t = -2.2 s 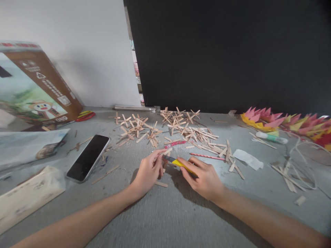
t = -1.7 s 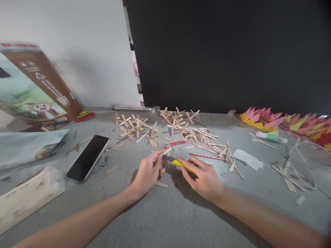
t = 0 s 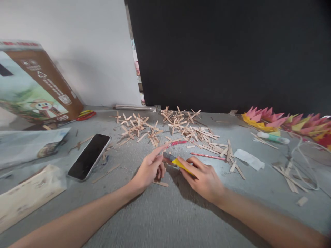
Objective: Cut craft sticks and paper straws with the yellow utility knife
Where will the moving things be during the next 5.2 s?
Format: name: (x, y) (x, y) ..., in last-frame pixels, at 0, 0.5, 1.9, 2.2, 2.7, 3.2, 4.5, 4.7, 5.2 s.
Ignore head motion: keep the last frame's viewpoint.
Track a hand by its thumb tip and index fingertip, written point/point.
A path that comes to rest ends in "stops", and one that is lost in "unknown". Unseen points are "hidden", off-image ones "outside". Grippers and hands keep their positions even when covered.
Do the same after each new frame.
yellow utility knife: (178, 163) (178, 163) (185, 159) stops
wooden craft stick: (164, 151) (164, 151) (180, 166) (178, 170) (178, 170) (178, 170) (177, 170) stops
left hand: (165, 155)/(167, 145) (165, 154)/(166, 145) (176, 173)/(176, 183) (177, 174)/(173, 187) (177, 174)/(173, 188) (177, 175)/(172, 189) (177, 173)/(170, 183) (176, 172)/(172, 183) (174, 171)/(172, 180)
right hand: (184, 170)/(177, 159) (184, 170)/(177, 159) (188, 168)/(184, 158) (187, 172)/(177, 172) (184, 172)/(180, 172) (183, 171)/(180, 172) (184, 171)/(179, 169) (184, 170)/(180, 169) (185, 167)/(184, 167)

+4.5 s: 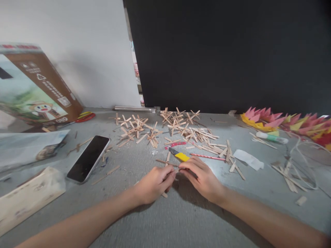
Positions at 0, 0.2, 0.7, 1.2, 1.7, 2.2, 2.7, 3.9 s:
wooden craft stick: (176, 171) (177, 170) (177, 168) (159, 147) (159, 148) (164, 148) stops
left hand: (176, 174)/(170, 184) (176, 174)/(172, 184) (174, 172)/(172, 181) (158, 151)/(161, 160) (162, 153)/(162, 162) (163, 155)/(166, 163) stops
right hand: (183, 172)/(179, 170) (183, 171)/(180, 170) (184, 168)/(183, 168) (189, 161)/(185, 150) (190, 167)/(180, 156) (188, 169)/(178, 156) stops

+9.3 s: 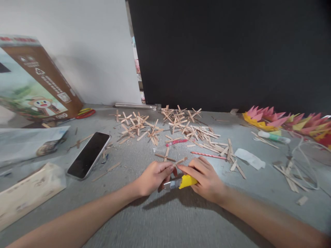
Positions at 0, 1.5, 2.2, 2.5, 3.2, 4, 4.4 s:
yellow utility knife: (186, 181) (183, 181) (190, 166) (191, 162) (187, 164) (185, 169) (184, 170)
wooden craft stick: (177, 163) (177, 170) (170, 150) (169, 150) (171, 151) stops
left hand: (175, 166)/(174, 179) (174, 187)/(168, 184) (167, 158)/(169, 168) (166, 157)/(169, 166) (166, 160)/(170, 167) (164, 164)/(166, 170) (162, 165)/(166, 170)
right hand: (191, 173)/(179, 168) (185, 173)/(182, 174) (186, 169)/(186, 157) (190, 166)/(185, 158) (188, 169)/(181, 156) (184, 172)/(177, 160) (182, 172)/(177, 161)

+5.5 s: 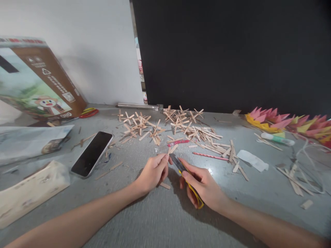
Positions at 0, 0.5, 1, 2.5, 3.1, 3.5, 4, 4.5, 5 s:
yellow utility knife: (186, 177) (186, 178) (186, 180) (186, 176) (187, 173) (183, 167) (182, 165) (183, 163) (182, 166)
left hand: (169, 155)/(171, 167) (168, 155)/(170, 168) (167, 154)/(167, 166) (170, 156)/(163, 169) (170, 158)/(164, 170) (169, 159)/(163, 169) (169, 157)/(163, 169) (170, 159)/(164, 170) (169, 157)/(163, 168)

